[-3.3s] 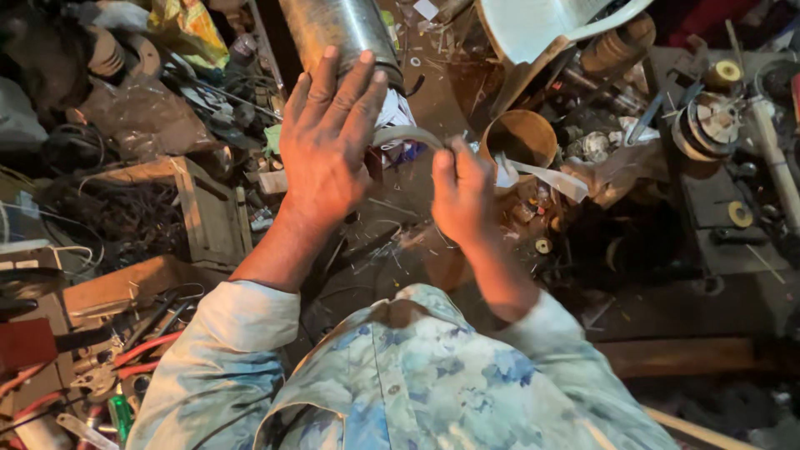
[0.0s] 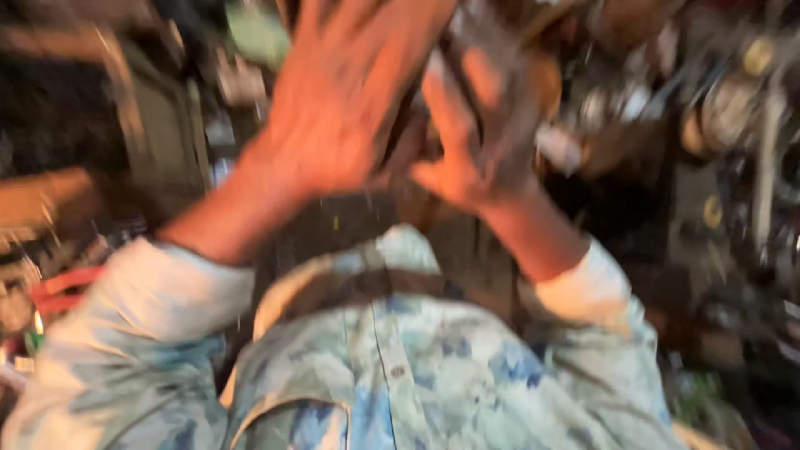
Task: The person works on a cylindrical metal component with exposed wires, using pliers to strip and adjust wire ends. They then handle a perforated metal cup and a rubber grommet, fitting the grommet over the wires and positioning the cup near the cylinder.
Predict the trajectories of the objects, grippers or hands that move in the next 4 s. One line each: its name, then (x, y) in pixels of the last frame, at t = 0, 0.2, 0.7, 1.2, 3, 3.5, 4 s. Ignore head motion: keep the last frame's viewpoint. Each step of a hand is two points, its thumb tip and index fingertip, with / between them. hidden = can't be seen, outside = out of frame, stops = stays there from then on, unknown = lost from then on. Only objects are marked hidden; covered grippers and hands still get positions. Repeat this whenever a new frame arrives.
long grey flat cable: hidden (432, 137) (432, 137) (420, 150) (346, 165) stops
right hand: (394, 139)/(461, 56) (453, 154)/(535, 62) (469, 193)/(485, 165) (480, 198)/(490, 167) (435, 256)/(464, 233) (453, 276)/(474, 262) (440, 297)/(457, 285)

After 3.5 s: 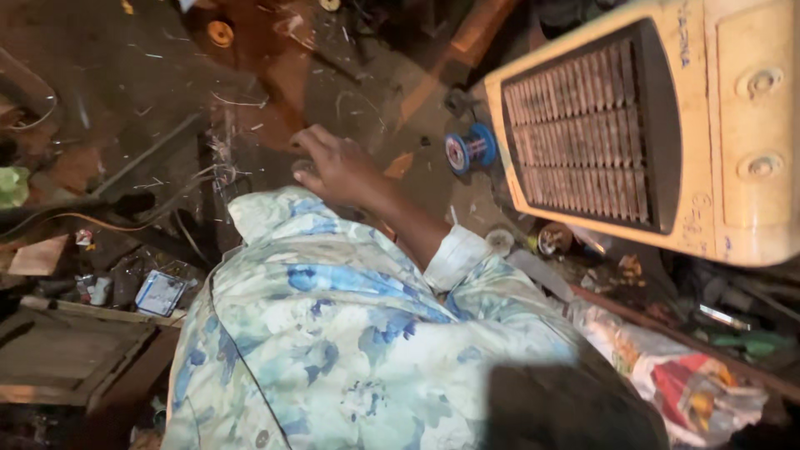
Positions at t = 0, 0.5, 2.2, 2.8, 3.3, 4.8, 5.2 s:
perforated metal cup: (458, 103) (458, 103) (455, 85) (252, 25) outside (150, 71) (277, 70)
long grey flat cable: (112, 225) (112, 225) hidden hidden hidden outside (275, 26)
right hand: (299, 178)/(297, 143) (326, 196)/(327, 166) (442, 77)/(448, 73) (292, 25)/(268, 16) (1, 230)/outside (179, 31)/(71, 32) outside

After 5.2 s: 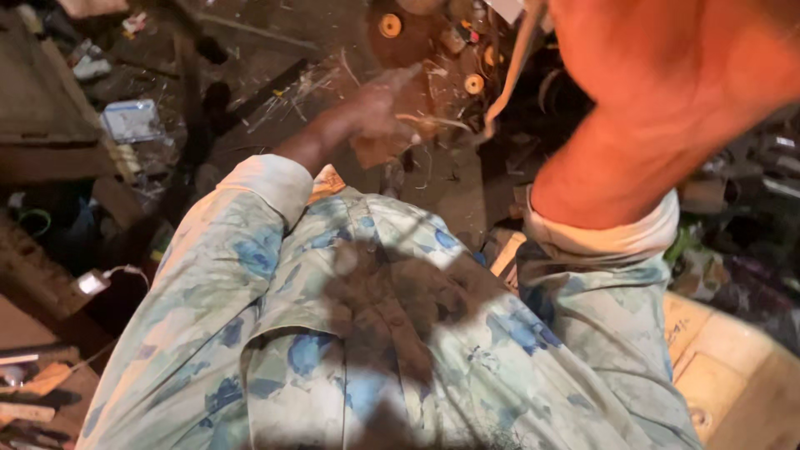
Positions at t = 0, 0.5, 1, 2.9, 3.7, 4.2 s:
perforated metal cup: (514, 118) (542, 173) (562, 214) (530, 251) (473, 136) (443, 161)
long grey flat cable: (506, 87) (554, 111) (578, 107) hidden (540, 45) (471, 55)
left hand: (430, 150)/(436, 56) (614, 175)/(643, 156) outside/(572, 18) unknown
right hand: outside (691, 156)/(667, 91) (582, 228)/(598, 183) (543, 231)/(533, 187) (478, 127)/(470, 92) (443, 157)/(428, 138)

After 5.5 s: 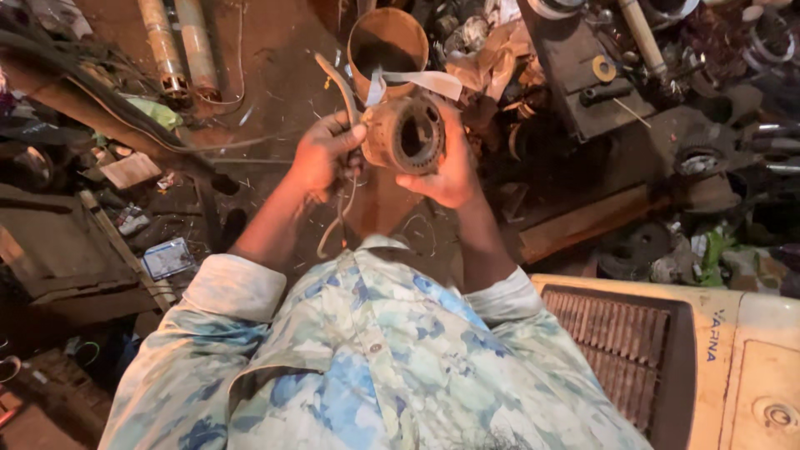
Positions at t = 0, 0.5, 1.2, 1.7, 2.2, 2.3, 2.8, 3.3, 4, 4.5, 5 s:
perforated metal cup: (404, 135) (432, 61) (426, 75) (426, 78) (410, 93) (409, 92) (420, 82) (420, 114) (417, 133) (446, 138) (427, 149)
long grey flat cable: (354, 125) (361, 118) (356, 121) (365, 149) (243, 193) (246, 195) (248, 192) (245, 191) (265, 181) (372, 147) (366, 159)
left hand: (362, 123)/(369, 124) (361, 130)/(350, 117) (348, 138)/(342, 124) (351, 169)/(343, 154) (344, 169)/(347, 137) (349, 167)/(349, 144) (352, 160)/(356, 147) (346, 155)/(362, 134) (365, 163)/(376, 144) (340, 161)/(343, 146) (348, 183)/(350, 170)
right hand: (405, 182)/(430, 97) (480, 42)/(419, 36) (466, 52)/(411, 56) (465, 66)/(408, 70) (449, 81)/(391, 86) (451, 79)/(390, 83) (450, 75)/(403, 72) (472, 74)/(400, 51) (455, 139)/(414, 86) (473, 127)/(450, 86) (420, 162)/(439, 117)

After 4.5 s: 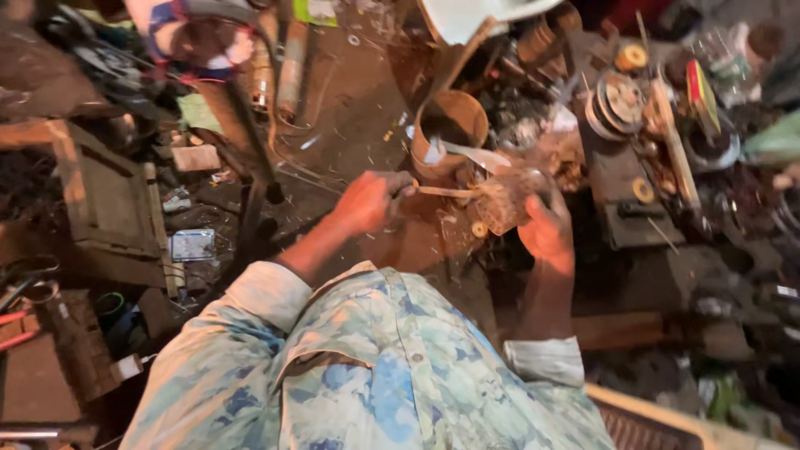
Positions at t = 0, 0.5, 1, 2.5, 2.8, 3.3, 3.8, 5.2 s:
perforated metal cup: (510, 200) (485, 207) (457, 217) (448, 234) (434, 259) (362, 266) (417, 231) (363, 222)
long grey flat cable: (438, 191) (421, 203) (519, 196) (500, 208) (473, 239) (506, 277) (531, 305) (522, 263)
left hand: (406, 195)/(412, 184) (401, 218)/(405, 208) (439, 252)/(452, 186) (472, 246)/(464, 191) (448, 257)/(442, 240) (392, 276)/(380, 246) (434, 242)/(439, 210) (385, 222)/(387, 201)
right hand: (540, 196)/(523, 159) (478, 215)/(503, 184) (460, 218)/(480, 186) (553, 184)/(558, 161) (502, 201)/(495, 189) unknown

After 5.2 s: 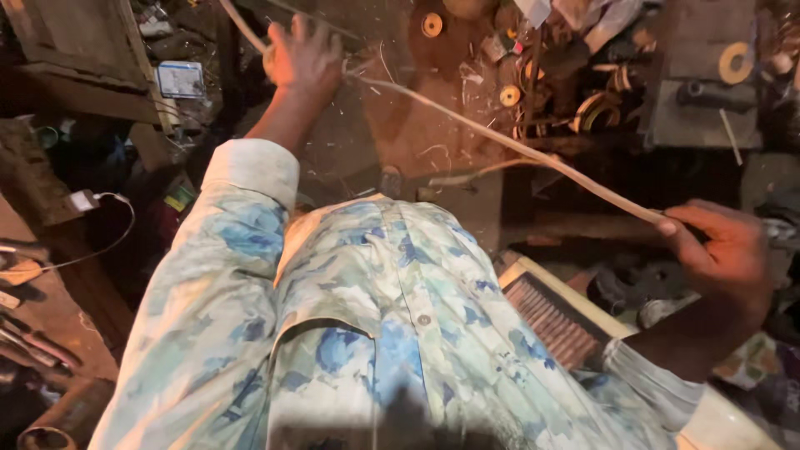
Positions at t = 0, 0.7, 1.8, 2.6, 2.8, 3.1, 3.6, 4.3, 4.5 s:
perforated metal cup: (304, 63) (373, 106) outside outside outside outside outside outside outside
long grey flat cable: (512, 144) (436, 139) (367, 61) (239, 19) outside stops
left hand: (334, 65)/(340, 32) (391, 122)/(403, 81) (242, 10)/outside outside outside outside outside outside outside
right hand: (664, 226)/(667, 219) (457, 140)/(464, 150) (406, 117)/(399, 132) (299, 120)/(288, 85) (228, 53)/outside outside outside outside outside

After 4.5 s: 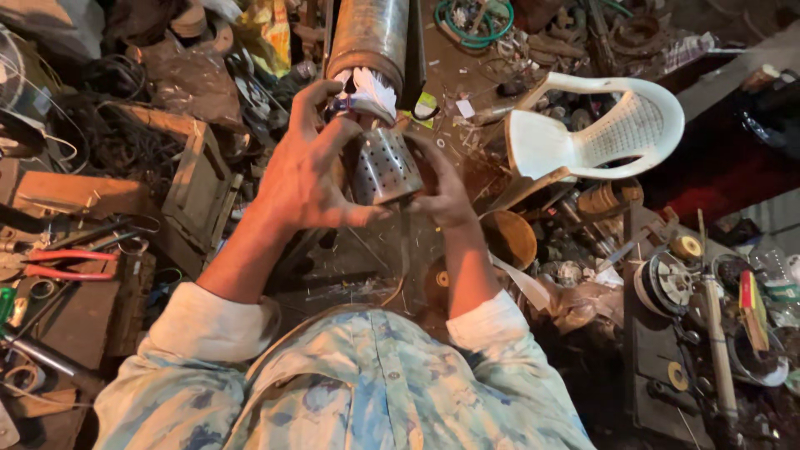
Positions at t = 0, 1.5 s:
perforated metal cup: (382, 166) (410, 173)
left hand: (382, 215)/(356, 121) (418, 94)/(430, 82)
right hand: (413, 206)/(406, 136) (414, 207)/(432, 122)

